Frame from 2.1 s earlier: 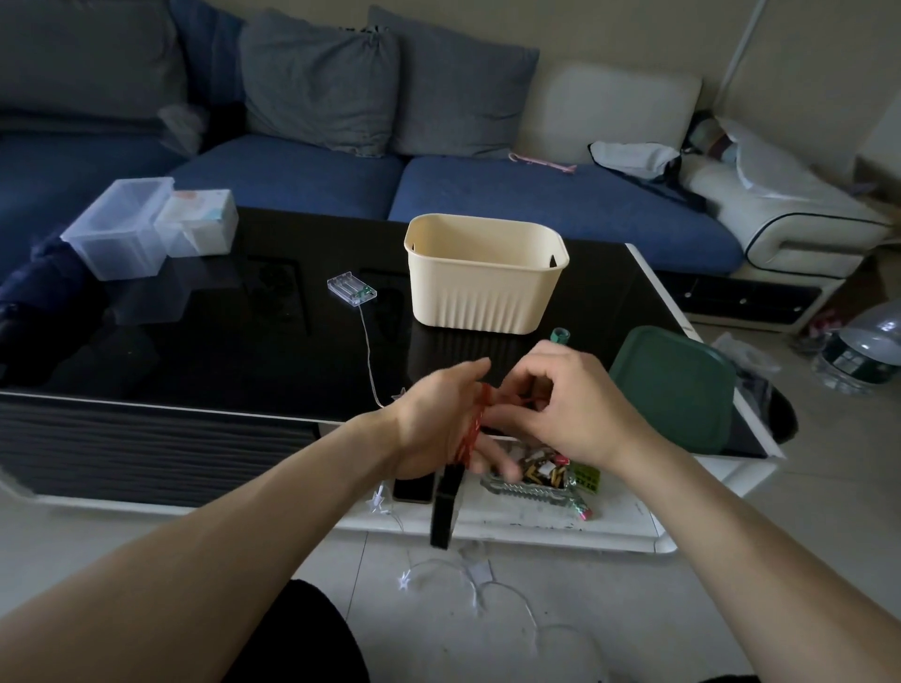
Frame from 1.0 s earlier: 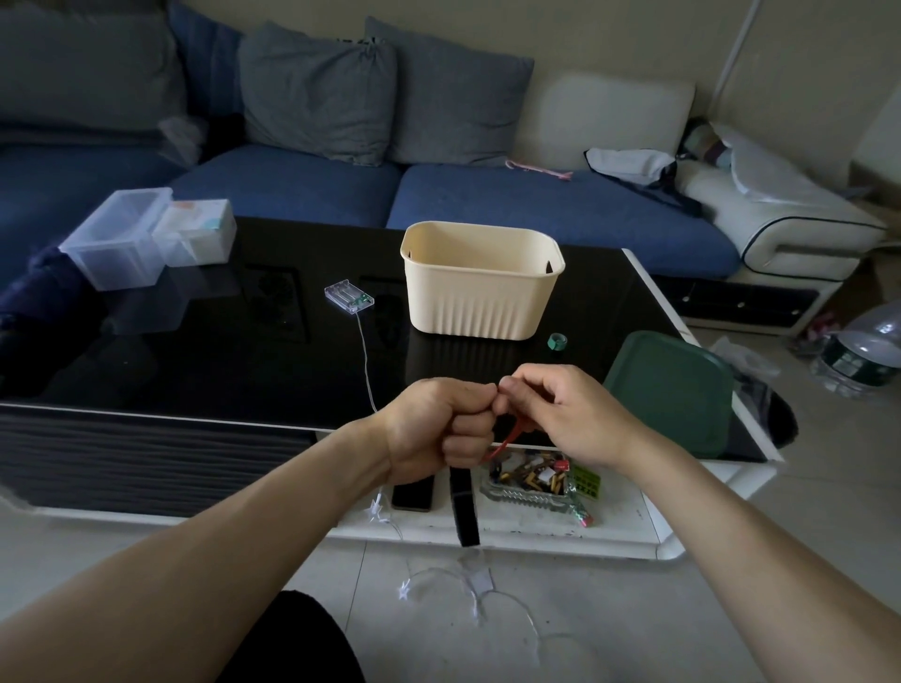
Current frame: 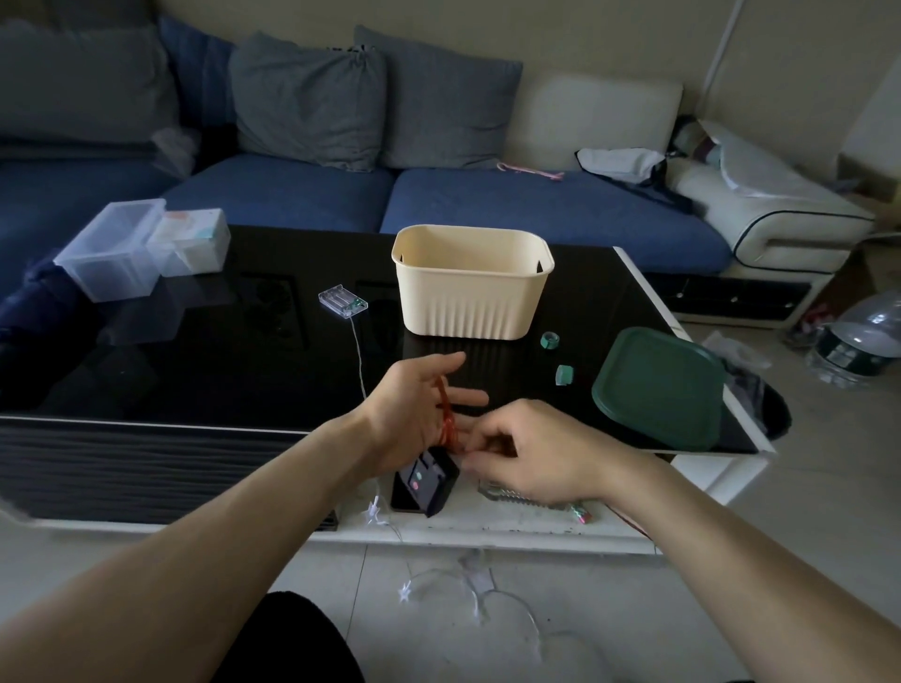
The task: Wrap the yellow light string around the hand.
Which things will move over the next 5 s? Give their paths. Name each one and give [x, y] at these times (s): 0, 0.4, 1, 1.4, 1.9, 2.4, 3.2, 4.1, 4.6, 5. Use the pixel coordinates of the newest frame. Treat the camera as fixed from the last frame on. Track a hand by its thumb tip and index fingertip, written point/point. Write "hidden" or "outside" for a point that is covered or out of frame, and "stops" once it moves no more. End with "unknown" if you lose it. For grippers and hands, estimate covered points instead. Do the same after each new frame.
yellow gourd light string with red wire and black battery box: [446, 430] [464, 464] [477, 438] [441, 385] [428, 409] [459, 461] [458, 420] [448, 466] [478, 496] [463, 458]
left hand: [467, 363]/[479, 387] [513, 415]/[518, 469] [479, 409]/[508, 430] [418, 337]/[446, 336] [437, 344]/[451, 352] [498, 422]/[494, 477] [441, 362]/[477, 387] [482, 422]/[508, 457] [517, 438]/[509, 506] [467, 405]/[489, 444]
right hand: [458, 460]/[470, 474] [485, 434]/[510, 417] [501, 398]/[522, 425] [527, 410]/[544, 462] [464, 467]/[472, 481] [479, 452]/[499, 432] [520, 415]/[531, 448] [469, 438]/[481, 442] [494, 458]/[489, 452] [520, 407]/[533, 433]

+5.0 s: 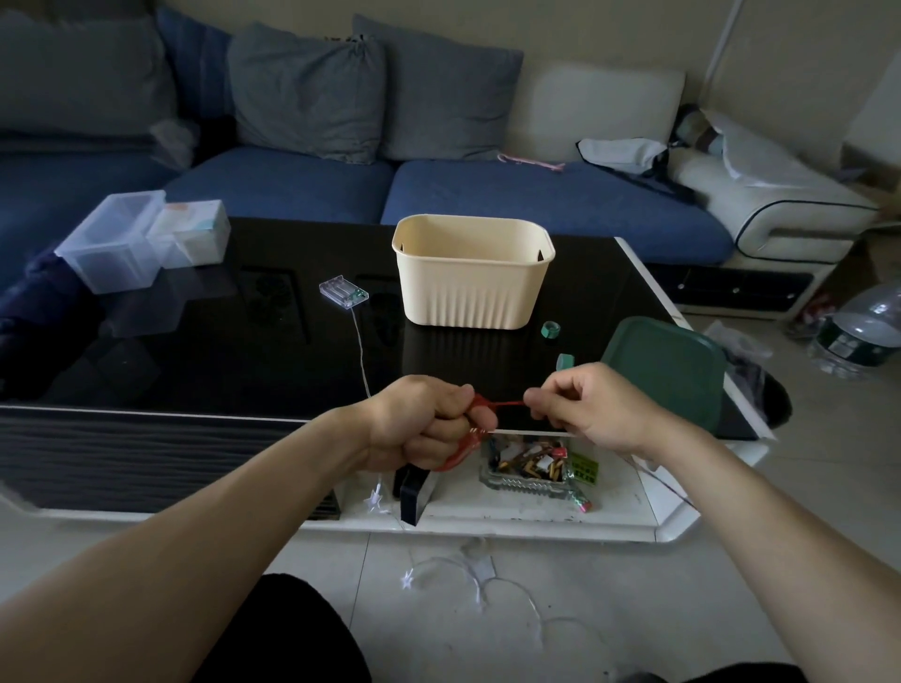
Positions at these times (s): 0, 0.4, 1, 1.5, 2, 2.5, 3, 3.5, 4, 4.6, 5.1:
yellow gourd light string with red wire and black battery box: [465, 444] [477, 425] [453, 415] [452, 454] [476, 455] [468, 403] [456, 400] [481, 453] [495, 465] [455, 399] [452, 409]
left hand: [468, 391]/[490, 429] [468, 366]/[467, 396] [458, 363]/[494, 380] [482, 429]/[498, 445] [512, 421]/[503, 458] [458, 347]/[492, 358] [463, 337]/[490, 359] [514, 363]/[549, 453] [506, 357]/[551, 446] [433, 342]/[464, 342] [459, 369]/[474, 370]
right hand: [521, 393]/[534, 418] [507, 389]/[528, 425] [490, 466]/[480, 484] [475, 449]/[482, 435] [516, 419]/[534, 430] [519, 398]/[530, 439] [484, 440]/[472, 439] [492, 443]/[531, 419] [503, 399]/[521, 424] [519, 422]/[542, 473] [473, 432]/[466, 452]

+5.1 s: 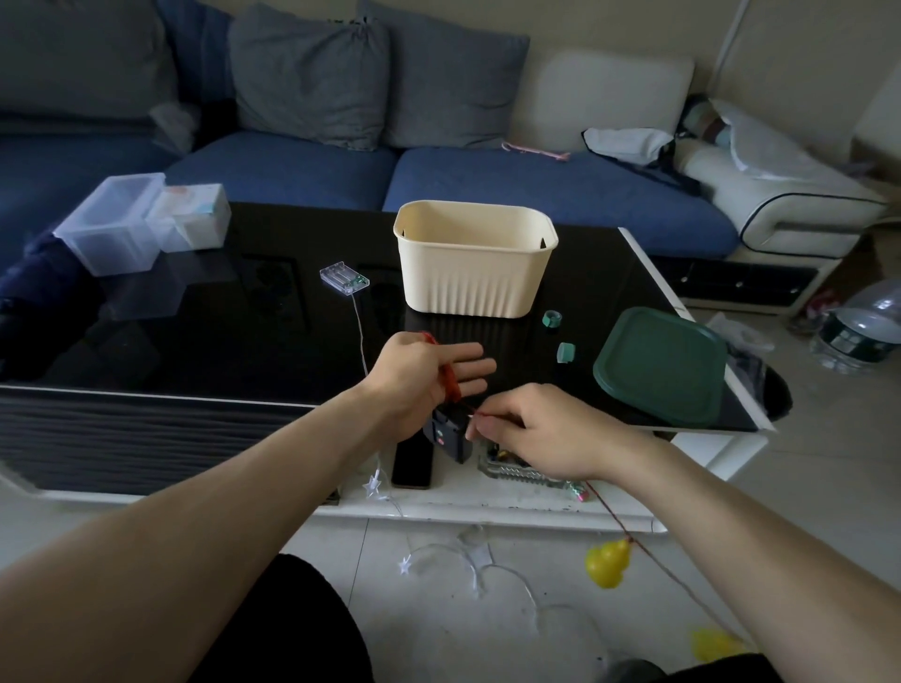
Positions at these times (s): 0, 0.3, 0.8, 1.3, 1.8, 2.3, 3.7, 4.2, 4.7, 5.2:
yellow gourd light string with red wire and black battery box: [452, 394] [465, 438] [480, 453] [495, 431] [456, 382] [449, 402] [467, 402] [473, 387] [439, 376] [474, 428]
left hand: [459, 354]/[474, 356] [498, 379]/[518, 420] [501, 419]/[512, 459] [498, 413]/[519, 435] [439, 329]/[471, 330] [467, 337]/[496, 374] [489, 363]/[481, 406] [462, 336]/[467, 355] [442, 317]/[466, 336] [500, 361]/[514, 420]
right hand: [473, 417]/[465, 437] [477, 413]/[488, 415] [508, 406]/[523, 408] [509, 394]/[529, 409] [528, 415]/[538, 442] [461, 474]/[482, 499] [503, 397]/[493, 386] [487, 381]/[488, 409] [473, 439]/[488, 467] [480, 407]/[497, 410]

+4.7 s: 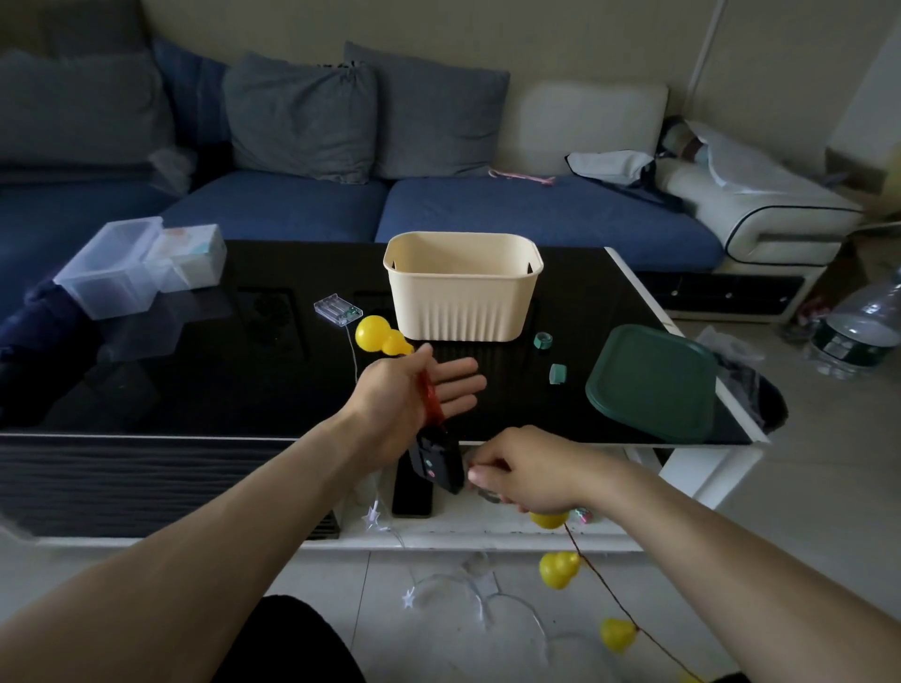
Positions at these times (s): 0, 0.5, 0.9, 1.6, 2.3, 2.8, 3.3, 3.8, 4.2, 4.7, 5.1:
yellow gourd light string with red wire and black battery box: [431, 406] [466, 456] [496, 460] [469, 435] [467, 439] [448, 415] [443, 403] [455, 386] [451, 396] [459, 400] [468, 388]
left hand: [431, 347]/[456, 365] [489, 387]/[506, 445] [506, 412]/[450, 452] [496, 408]/[505, 468] [465, 382]/[443, 421] [451, 396]/[463, 416] [462, 382]/[458, 397] [441, 355]/[454, 369] [445, 353]/[456, 380] [468, 390]/[478, 412] [459, 343]/[472, 384]
right hand: [467, 467]/[483, 495] [471, 434]/[487, 438] [505, 459]/[487, 430] [475, 428]/[510, 429] [468, 416]/[468, 433] [469, 394]/[464, 421] [462, 379]/[458, 409] [474, 378]/[468, 402] [455, 382]/[458, 414] [475, 393]/[473, 417] [476, 373]/[474, 407]

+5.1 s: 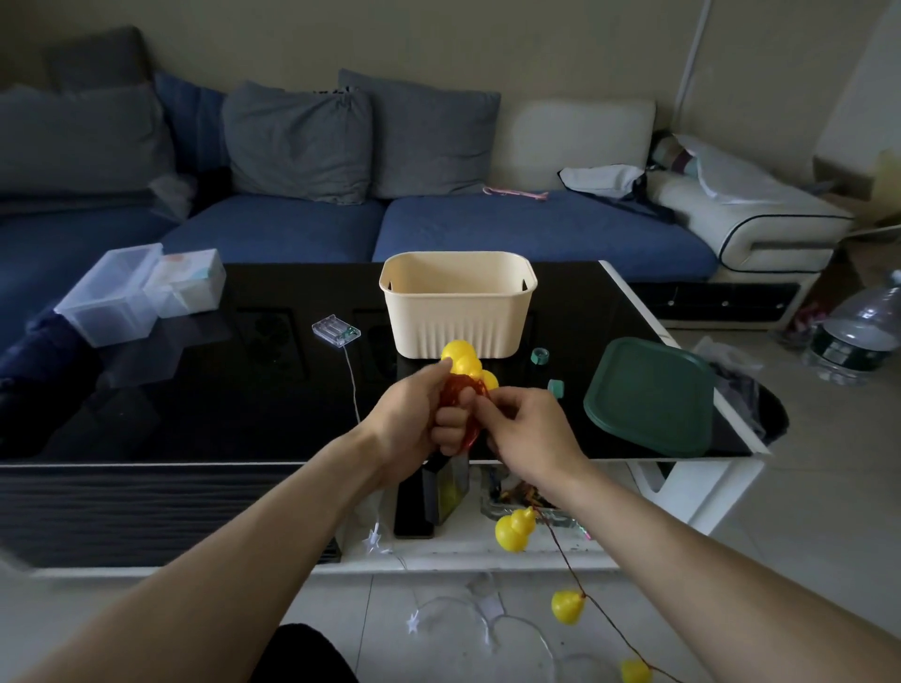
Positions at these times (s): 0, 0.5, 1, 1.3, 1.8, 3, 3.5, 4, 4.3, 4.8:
yellow gourd light string with red wire and black battery box: [465, 408] [437, 417] [446, 456] [464, 492] [486, 501] [437, 435] [483, 496] [489, 508] [472, 485] [464, 469]
left hand: [454, 364]/[467, 405] [404, 369]/[417, 388] [460, 393]/[474, 435] [494, 416]/[506, 482] [484, 473]/[482, 501] [417, 381]/[457, 402] [481, 441]/[488, 472] [481, 452]/[471, 486] [456, 435]/[429, 445] [446, 416]/[438, 442]
right hand: [472, 393]/[471, 427] [474, 430]/[472, 458] [451, 493]/[465, 513] [474, 471]/[486, 473] [498, 464]/[524, 469] [461, 480]/[462, 493] [460, 457]/[471, 453] [479, 459]/[499, 487] [506, 464]/[505, 463] [481, 396]/[501, 414]

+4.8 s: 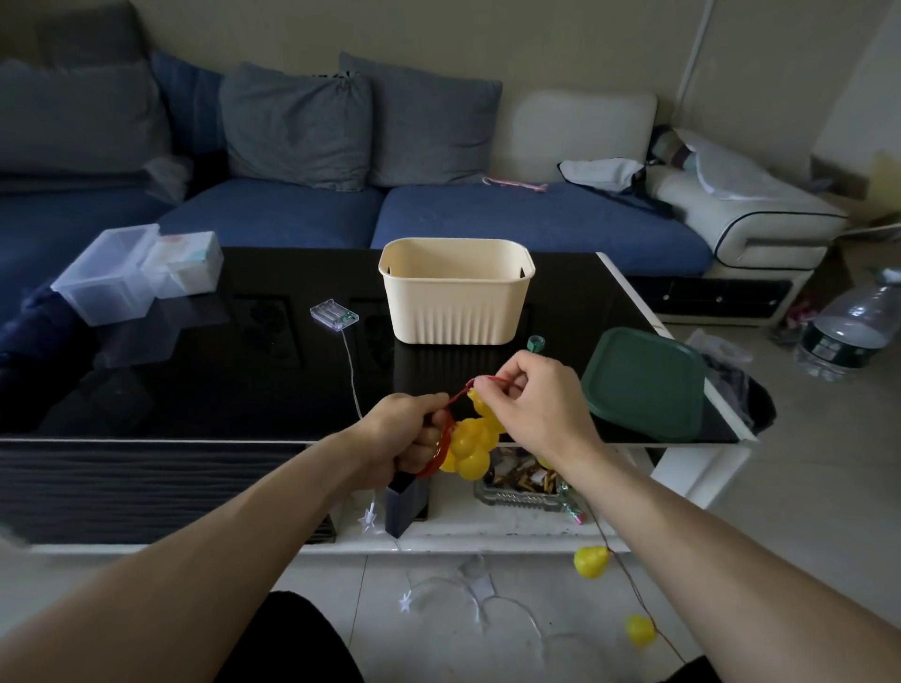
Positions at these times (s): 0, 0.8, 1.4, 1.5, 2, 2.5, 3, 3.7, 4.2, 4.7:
yellow gourd light string with red wire and black battery box: [460, 448] [449, 434] [439, 424] [439, 423] [449, 435] [500, 487] [481, 473] [465, 459] [455, 450] [465, 454]
left hand: [443, 397]/[435, 420] [429, 385]/[430, 404] [436, 367]/[468, 388] [423, 369]/[459, 386] [455, 390]/[469, 412] [498, 433]/[477, 457] [471, 424]/[443, 435] [447, 408]/[434, 426] [452, 392]/[478, 419] [465, 404]/[487, 420]
right hand: [478, 378]/[497, 395] [472, 417]/[460, 400] [466, 443]/[458, 426] [465, 445]/[462, 441] [467, 425]/[441, 436] [481, 464]/[499, 439] [511, 433]/[565, 446] [515, 389]/[534, 397] [478, 472]/[463, 472] [475, 455]/[479, 450]

